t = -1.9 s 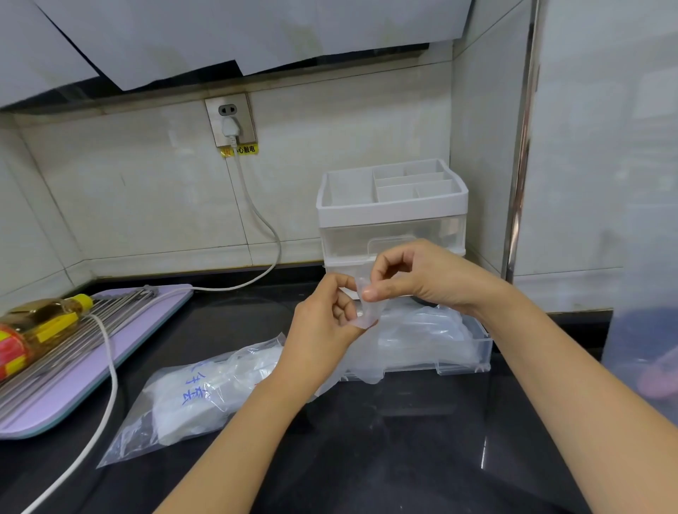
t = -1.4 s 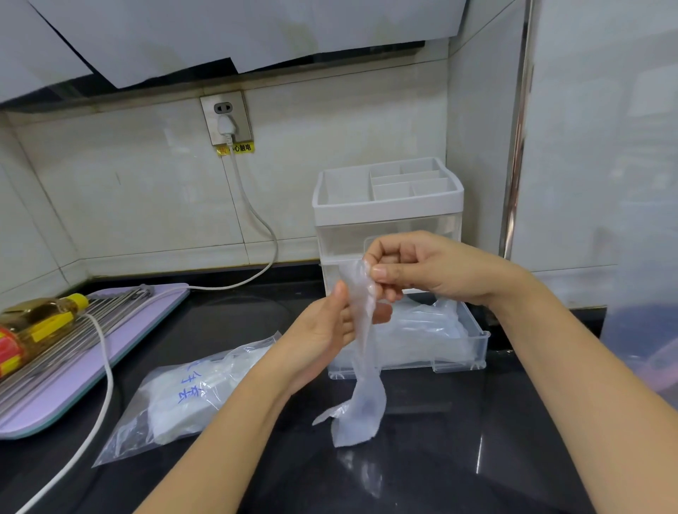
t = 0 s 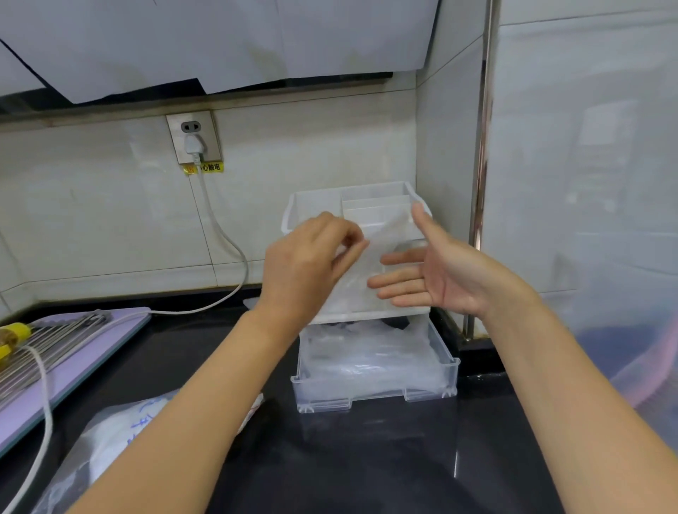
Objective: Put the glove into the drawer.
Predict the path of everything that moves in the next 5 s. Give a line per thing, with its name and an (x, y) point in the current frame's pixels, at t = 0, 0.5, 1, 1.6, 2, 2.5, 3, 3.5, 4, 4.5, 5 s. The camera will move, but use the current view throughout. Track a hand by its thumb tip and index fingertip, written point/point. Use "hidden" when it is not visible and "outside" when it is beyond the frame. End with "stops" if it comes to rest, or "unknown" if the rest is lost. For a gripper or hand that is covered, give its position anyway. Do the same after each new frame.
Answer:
clear disposable plastic glove: (355, 270) (362, 318) (382, 349) (372, 353) (369, 354) hidden hidden hidden hidden hidden hidden
zip bag of gloves with blue writing: (132, 432) (132, 432) (132, 432) (132, 432) (132, 432) (132, 432) (136, 461) (148, 456) (156, 458) (167, 460) (165, 454)
left hand: (358, 229)/(350, 236) (403, 346)/(382, 343) (363, 355)/(362, 367) (345, 353)/(338, 375) (353, 355)/(340, 363) (255, 384)/(251, 378) (241, 401)/(235, 407) (246, 377)/(238, 381) (255, 367)/(253, 376) (245, 356)/(247, 365) (246, 366)/(243, 373)
right hand: (408, 205)/(378, 267) (412, 328)/(415, 320) (405, 324)/(417, 312) (401, 352)/(395, 360) (393, 348)/(396, 359) (303, 341)/(319, 355) (286, 437)/(287, 433) (264, 375)/(262, 359) (249, 381)/(260, 384) (246, 397)/(251, 401) (238, 396)/(254, 397)

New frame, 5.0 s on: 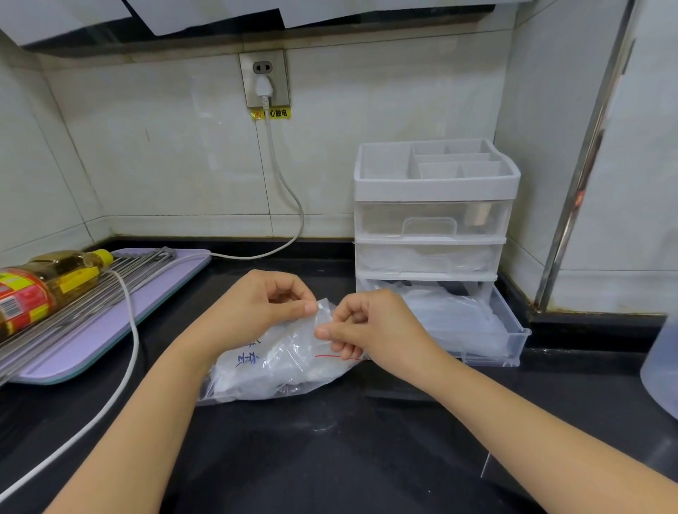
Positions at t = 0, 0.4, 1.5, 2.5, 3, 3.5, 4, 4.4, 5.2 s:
clear disposable plastic glove: (323, 314) (313, 306) (361, 284) (441, 277) (419, 260) (424, 274) (444, 300) (429, 303) (434, 314)
zip bag of gloves with blue writing: (273, 362) (272, 356) (271, 384) (287, 369) stops
left hand: (319, 306)/(316, 312) (304, 284)/(307, 290) (287, 355)/(308, 348) (432, 258)/(433, 255) (417, 228)/(406, 228) (385, 231)/(380, 222) (447, 308)/(429, 323) (449, 315)/(438, 315) (422, 305)/(403, 303)
right hand: (312, 331)/(326, 335) (323, 367)/(358, 365) (408, 222)/(404, 225) (487, 182)/(484, 185) (462, 218)/(462, 222) (483, 269)/(500, 282) (485, 316)/(491, 309) (452, 275)/(433, 280) (462, 309)/(463, 323)

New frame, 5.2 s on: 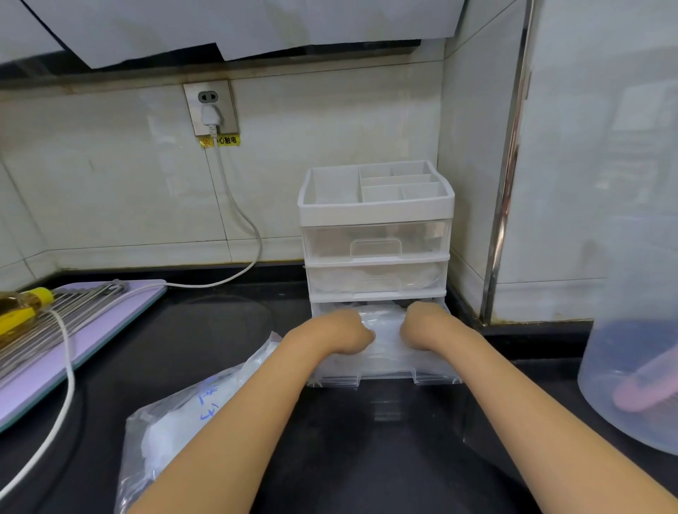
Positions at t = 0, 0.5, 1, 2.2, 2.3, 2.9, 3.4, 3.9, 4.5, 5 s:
clear disposable plastic glove: hidden hidden (281, 362) (339, 337) (348, 333) (313, 240) (390, 306) (377, 317) (367, 323) (380, 321)
zip bag of gloves with blue writing: (196, 413) (196, 413) (203, 440) (199, 410) stops
left hand: (372, 326)/(356, 324) (292, 359)/(283, 328) (304, 381)/(298, 345) (329, 313)/(328, 284) (328, 294)/(336, 289) (314, 179)/(302, 189) (407, 315)/(392, 301) (407, 325)/(389, 343) (410, 335)/(388, 357) (388, 342)/(392, 339)
right hand: (412, 327)/(414, 340) (315, 320)/(327, 332) (287, 354)/(287, 356) (329, 231)/(332, 239) (332, 231)/(337, 239) (384, 186)/(357, 232) (406, 284)/(414, 294) (443, 310)/(438, 302) (401, 314)/(396, 318) (433, 338)/(408, 340)

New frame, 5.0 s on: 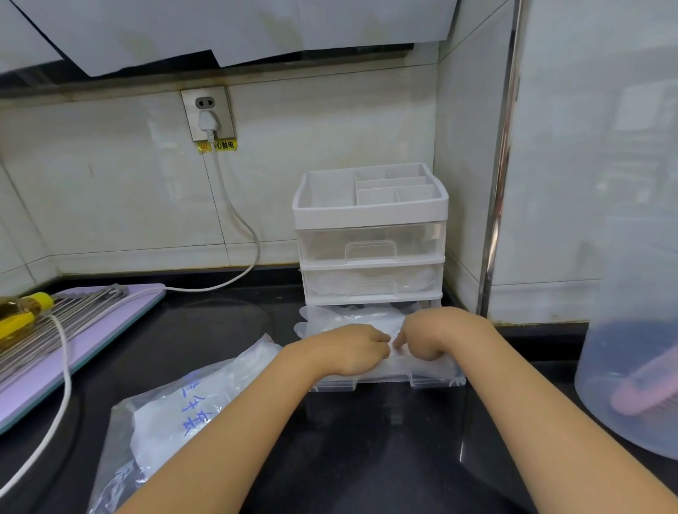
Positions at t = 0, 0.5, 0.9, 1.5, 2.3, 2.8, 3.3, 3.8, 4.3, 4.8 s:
clear disposable plastic glove: (376, 323) (392, 329) (381, 334) (387, 331) hidden hidden hidden hidden hidden hidden
clear disposable plastic glove: hidden hidden hidden hidden hidden hidden (276, 345) (272, 345) (347, 322) (362, 318)
zip bag of gloves with blue writing: (185, 413) (185, 413) (185, 413) (185, 413) (185, 413) (188, 425) (190, 424) (202, 423) (182, 412) (182, 412)
left hand: (383, 345)/(389, 342) (395, 333)/(383, 319) (338, 334)/(344, 331) (398, 354)/(389, 326) (300, 356)/(293, 305) (277, 383)/(269, 347) (272, 344)/(279, 346) (282, 406)/(256, 387) (276, 319)/(287, 309) (379, 303)/(368, 307)
right hand: (430, 341)/(405, 343) (425, 339)/(402, 341) (427, 338)/(406, 345) (423, 343)/(400, 341) (368, 316)/(372, 325) (289, 363)/(284, 333) (283, 365)/(263, 315) (296, 298)/(285, 303) (357, 213)/(354, 221) (375, 218)/(377, 230)

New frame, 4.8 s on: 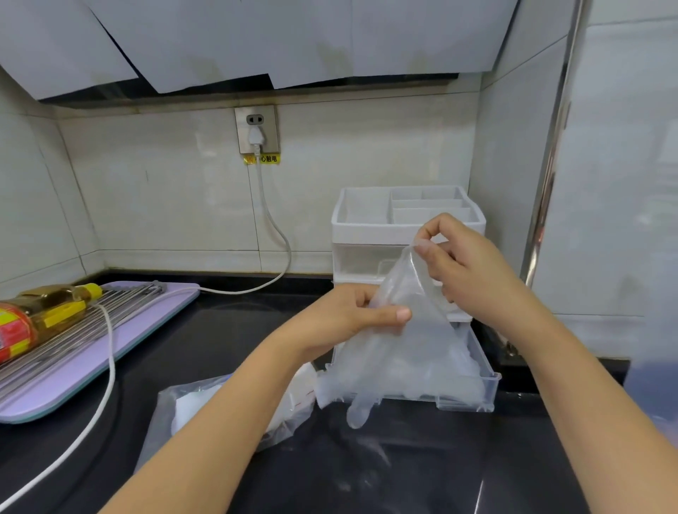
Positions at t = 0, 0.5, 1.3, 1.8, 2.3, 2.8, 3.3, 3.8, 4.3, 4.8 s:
clear disposable plastic glove: (397, 334) (374, 255) (395, 319) (395, 331) (402, 343) (403, 342) (406, 354) (407, 352) hidden hidden
left hand: (416, 321)/(402, 323) (344, 246)/(344, 247) (381, 341)/(413, 329) (435, 349)/(423, 352) (430, 360)/(411, 357) (392, 355)/(398, 358) (381, 357)/(378, 368) (376, 352)/(378, 358) (338, 330)/(319, 332) (288, 370)/(284, 370)
right hand: (416, 238)/(418, 250) (435, 206)/(434, 256) (440, 327)/(442, 327) (444, 345)/(442, 341) (421, 305)/(439, 322) (424, 369)/(392, 356) (430, 360)/(430, 378) (442, 346)/(440, 358) (355, 318)/(380, 338) (293, 396)/(285, 360)

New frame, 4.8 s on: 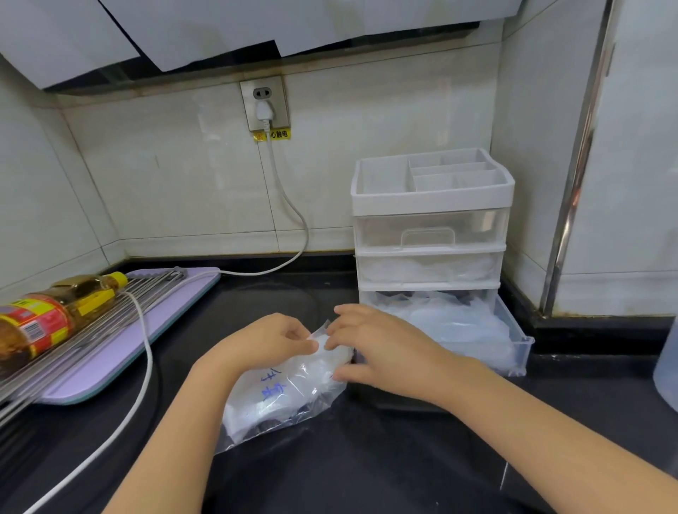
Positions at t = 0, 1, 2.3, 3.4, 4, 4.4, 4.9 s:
clear disposable plastic glove: hidden hidden (318, 366) (395, 290) (416, 314) (412, 307) (438, 319)
zip bag of gloves with blue writing: (278, 390) (267, 409) (274, 404) (250, 374) stops
left hand: (318, 344)/(313, 346) (328, 405)/(340, 374) (305, 417)/(322, 395) (370, 262)/(386, 260) (416, 283)/(403, 273) (368, 220)/(369, 216) (443, 334)/(431, 338)
right hand: (328, 368)/(316, 335) (316, 356)/(313, 366) (327, 351)/(316, 353) (434, 230)/(415, 221) (434, 259)/(435, 258) (467, 279)/(463, 268) (436, 320)/(445, 299)

